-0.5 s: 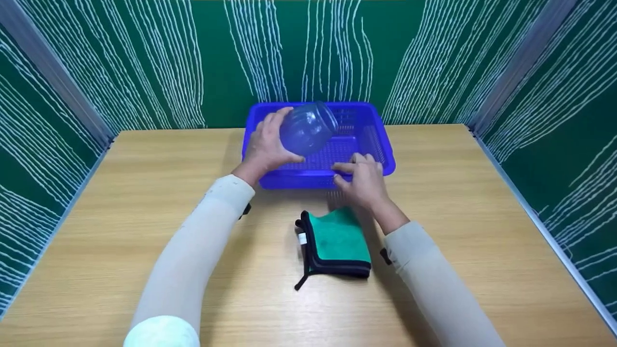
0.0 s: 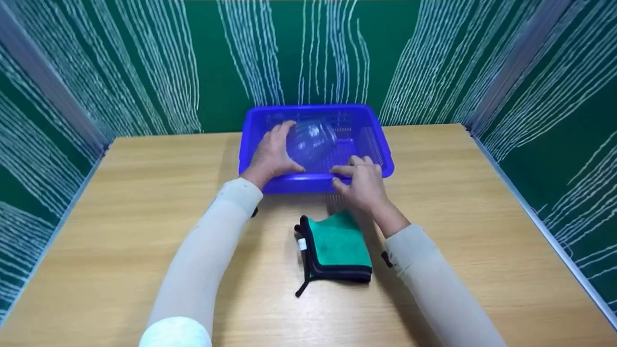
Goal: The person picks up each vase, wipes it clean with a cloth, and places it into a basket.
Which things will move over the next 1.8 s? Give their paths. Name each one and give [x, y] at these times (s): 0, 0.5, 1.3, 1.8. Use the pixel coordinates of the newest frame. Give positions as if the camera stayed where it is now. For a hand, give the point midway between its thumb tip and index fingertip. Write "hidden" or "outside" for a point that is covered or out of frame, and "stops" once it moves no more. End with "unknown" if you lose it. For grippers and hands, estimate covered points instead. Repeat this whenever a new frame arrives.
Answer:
round clear glass vase: [310, 142] [316, 151] stops
left hand: [314, 142] [319, 149] stops

